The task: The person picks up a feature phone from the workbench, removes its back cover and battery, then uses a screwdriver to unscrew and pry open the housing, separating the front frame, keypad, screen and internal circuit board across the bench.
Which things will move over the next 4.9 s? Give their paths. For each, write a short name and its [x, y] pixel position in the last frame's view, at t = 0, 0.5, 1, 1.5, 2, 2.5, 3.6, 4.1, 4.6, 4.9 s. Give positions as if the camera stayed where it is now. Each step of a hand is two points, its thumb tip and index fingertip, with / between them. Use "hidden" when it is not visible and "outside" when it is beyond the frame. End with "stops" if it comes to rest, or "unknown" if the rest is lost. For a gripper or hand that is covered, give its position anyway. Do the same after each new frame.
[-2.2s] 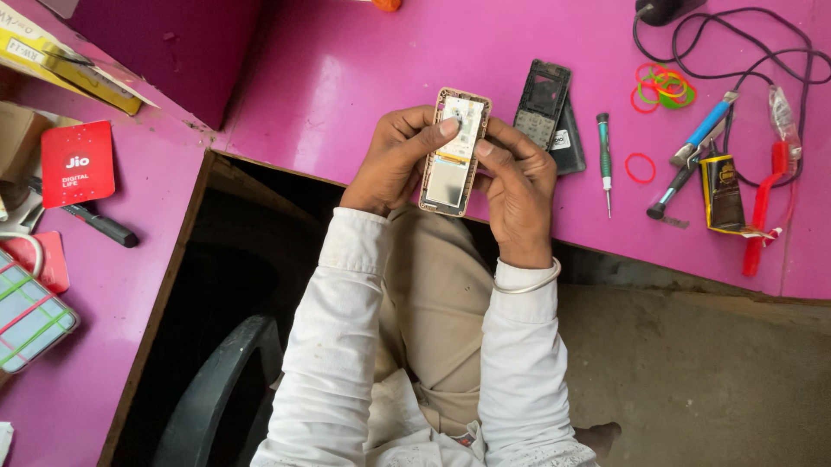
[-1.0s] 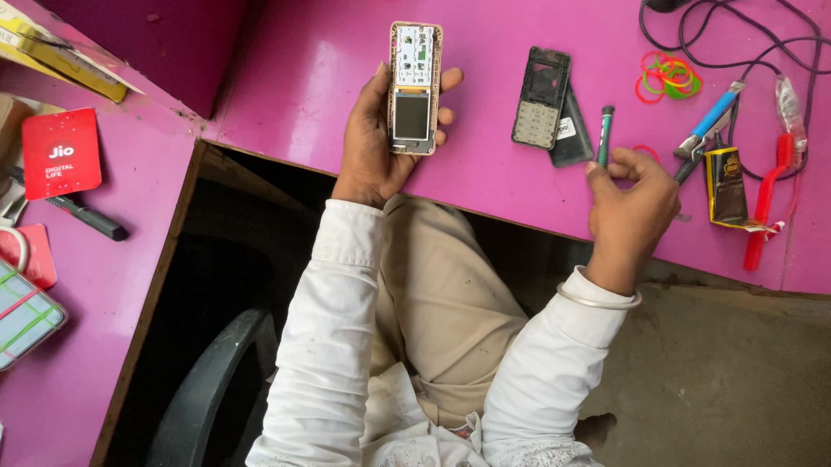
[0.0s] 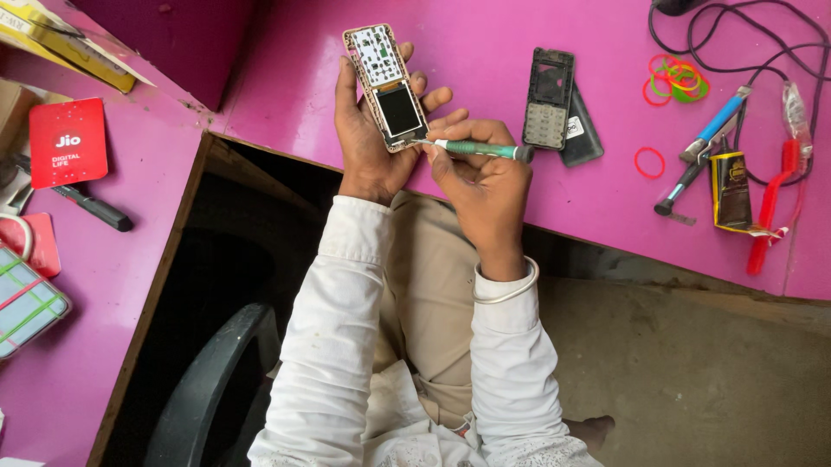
beige plastic phone housing: [386, 88] [367, 92] [353, 96] [348, 96] [378, 86] [391, 87] [414, 86] [407, 84] [397, 87] [416, 90]
phone circuit board with screen: [386, 86] [367, 90] [353, 92] [349, 92] [377, 88] [391, 91] [406, 85] [396, 84] [384, 89] [407, 91]
green screwdriver: [473, 148] [450, 158] [440, 182] [422, 202] [506, 156] [489, 161] [493, 136] [485, 145] [490, 149] [486, 142]
left hand: [338, 63]/[410, 47] [312, 74]/[385, 53] [300, 84]/[366, 60] [295, 85]/[363, 57] [321, 68]/[399, 36] [336, 69]/[415, 43] [358, 53]/[443, 46] [415, 77]/[418, 35] [406, 88]/[409, 34] [434, 98]/[435, 50]
right hand: [433, 152]/[450, 133] [418, 154]/[422, 137] [406, 164]/[413, 156] [399, 177]/[400, 168] [467, 143]/[493, 132] [450, 146]/[472, 132] [471, 133]/[478, 120] [445, 143]/[462, 125] [452, 137]/[469, 123] [455, 136]/[468, 127]

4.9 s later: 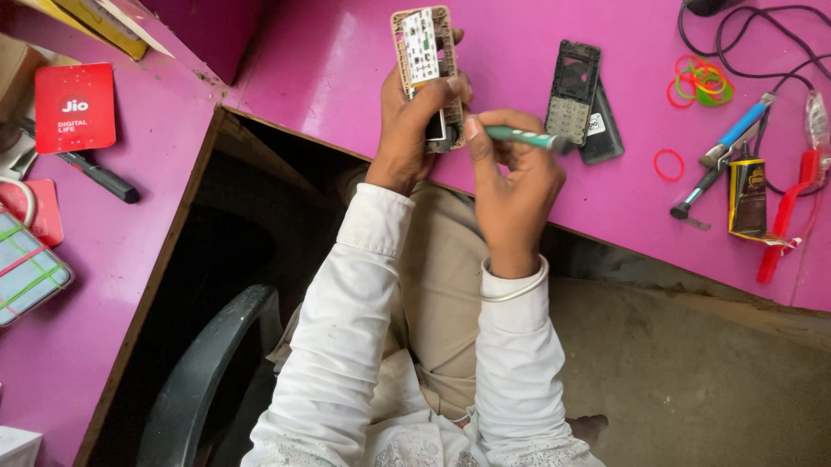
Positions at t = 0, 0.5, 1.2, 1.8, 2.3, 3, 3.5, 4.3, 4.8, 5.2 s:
beige plastic phone housing: [434, 77] [470, 59] [479, 46] [460, 36] [484, 50] [476, 50] [479, 55] [478, 47] [492, 52] [504, 62]
phone circuit board with screen: [425, 78] [464, 44] [473, 32] [422, 35] [469, 43] [514, 56] [514, 62] [534, 59] [587, 66] [571, 59]
green screwdriver: [509, 134] [542, 97] [555, 83] [569, 100] [497, 98] [550, 100] [513, 115] [529, 119] [567, 127] [561, 134]
left hand: [452, 86]/[456, 37] [485, 53]/[499, 22] [498, 37]/[506, 23] outside/[476, 17] [495, 29]/[489, 28] outside/[500, 9] outside/[497, 28] outside/[491, 24] outside/[497, 6] [505, 34]/outside
right hand: [471, 126]/[485, 118] [502, 85]/[509, 83] [519, 69]/[518, 70] [527, 95]/[528, 78] [471, 101]/[483, 68] [512, 84]/[506, 79] [468, 98]/[505, 76] [481, 93]/[523, 79] [519, 88]/[556, 80] [514, 92]/[537, 89]

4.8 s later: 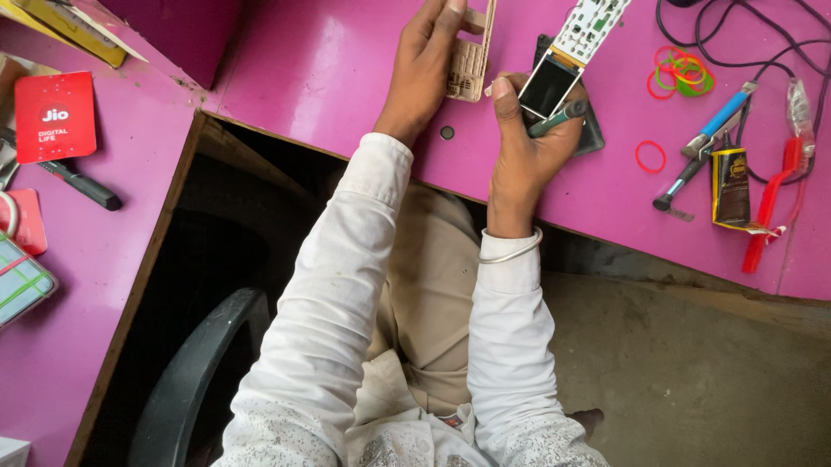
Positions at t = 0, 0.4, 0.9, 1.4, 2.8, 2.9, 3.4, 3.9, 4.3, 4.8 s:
phone circuit board with screen: [567, 60] [551, 54] [474, 96] [390, 49] [421, 70] [424, 71] [456, 80] [469, 78] [460, 97] [466, 96]
green screwdriver: [551, 122] [544, 129] [511, 139] [536, 143] [487, 153] [487, 152] [517, 149] [525, 146] [521, 147] [531, 147]
left hand: outside/[478, 3] [487, 31]/outside [469, 111]/[506, 66] [404, 51]/[398, 21] [410, 87]/[431, 58] [414, 88]/[435, 63] [422, 79]/[429, 57] [423, 78]/[418, 66] [420, 73]/[416, 62] [414, 67]/[421, 66]
right hand: [501, 84]/[537, 75] [496, 88]/[519, 85] [454, 143]/[479, 119] [481, 122]/[501, 89] [452, 136]/[464, 99] [452, 136]/[465, 98] [481, 119]/[489, 94] [499, 113]/[515, 90] [499, 122]/[514, 95] [509, 120]/[519, 95]

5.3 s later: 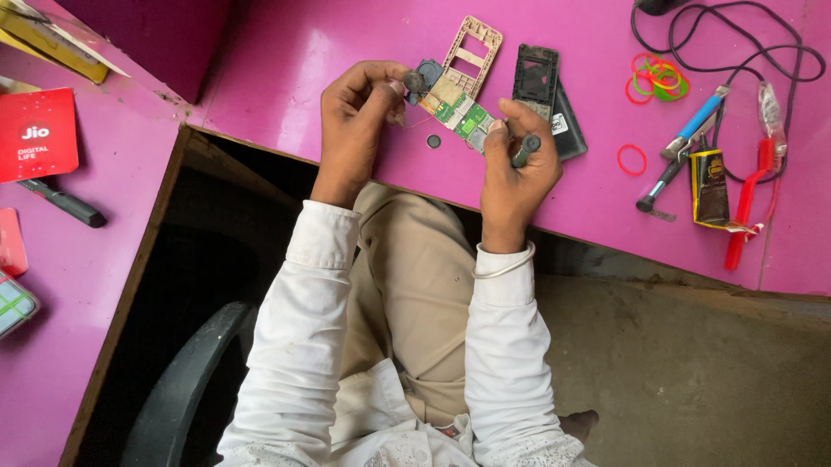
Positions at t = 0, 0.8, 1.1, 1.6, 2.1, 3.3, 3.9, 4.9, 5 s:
phone circuit board with screen: [453, 106] [458, 105] [449, 107] [430, 122] [445, 114] [449, 107] [452, 111] [449, 119] [448, 117]
green screwdriver: [523, 153] [525, 152] [516, 152] [503, 155] [519, 150] [519, 142] [510, 139] [501, 135] [508, 135]
left hand: [397, 83]/[407, 75] [418, 96]/[411, 81] [409, 88]/[400, 69] [405, 83]/[396, 59] [417, 93]/[408, 60] [415, 97]/[409, 83] stops
right hand: [497, 127]/[506, 107] [499, 125]/[507, 106] [492, 127]/[496, 109] [477, 132]/[476, 116] [487, 123]/[496, 106] [494, 112]/[507, 101] [494, 115]/[507, 103] [489, 116]/[504, 108] [492, 111]/[504, 110]

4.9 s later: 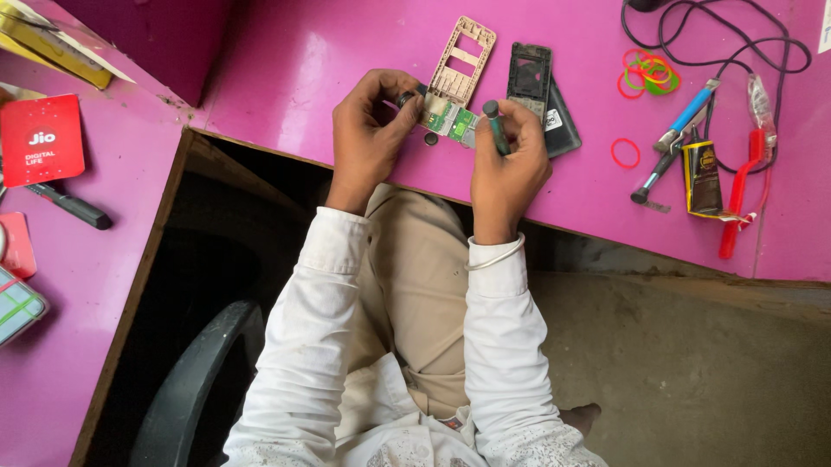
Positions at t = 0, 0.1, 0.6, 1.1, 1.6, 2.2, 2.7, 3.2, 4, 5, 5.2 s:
phone circuit board with screen: [445, 118] [444, 116] [442, 120] [460, 79] [440, 81] [454, 69] [446, 73] [437, 79] [447, 69] [491, 55] [497, 55]
green screwdriver: [497, 132] [504, 132] [518, 131] [542, 121] [525, 123] [502, 123] [497, 124] [491, 125] [500, 122] [534, 124] [539, 125]
left hand: [419, 100]/[413, 85] [417, 98]/[410, 82] [416, 94]/[406, 79] [422, 103]/[412, 105] [442, 132]/[445, 124] [434, 115]/[437, 102] [430, 117]/[430, 108] [408, 117]/[407, 117] [427, 163]/[426, 127] [450, 91]/[449, 81] [448, 102]/[442, 94]
right hand: [485, 114]/[499, 106] [487, 109]/[499, 108] [474, 133]/[484, 114] [489, 116]/[504, 102] [473, 118]/[488, 99] [448, 125]/[462, 100] [446, 128]/[457, 104] [441, 132]/[450, 106] [446, 126]/[459, 98] [476, 114]/[492, 90] [481, 112]/[495, 89]

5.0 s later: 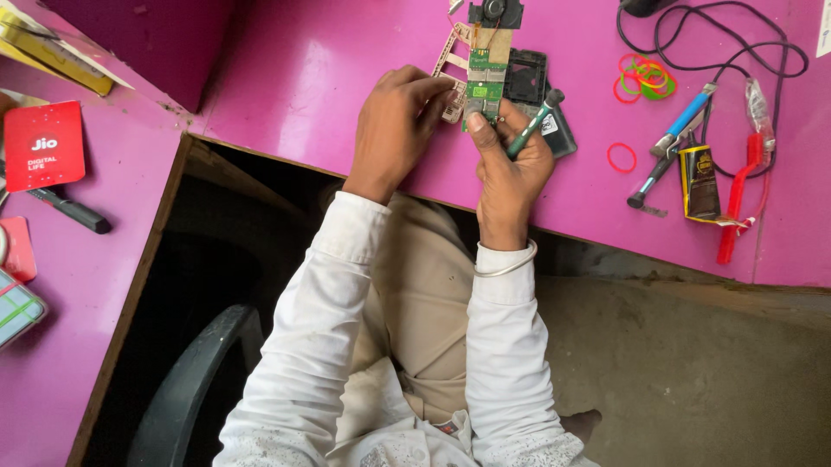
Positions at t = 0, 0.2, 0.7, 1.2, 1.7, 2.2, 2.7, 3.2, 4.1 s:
phone circuit board with screen: [488, 60] [494, 60] [492, 59] [489, 61] [443, 72] [397, 82] [395, 82] [422, 109] [437, 119]
green screwdriver: [531, 128] [536, 130] [535, 128] [531, 127] [485, 133] [479, 142] [474, 110] [487, 99] [490, 95]
left hand: [448, 96]/[447, 86] [446, 106]/[440, 99] [438, 99]/[432, 94] [401, 84]/[393, 64] [445, 103]/[430, 71] [395, 74]/[416, 90] [386, 94]/[413, 76] [416, 121]/[439, 114] [427, 134]/[450, 124]
right hand: [474, 119]/[489, 94] [478, 117]/[492, 93] [477, 116]/[492, 94] [474, 118]/[489, 93] [444, 125]/[464, 103] [444, 133]/[459, 104] [474, 132]/[485, 95] [445, 134]/[494, 87] [434, 140]/[493, 81]

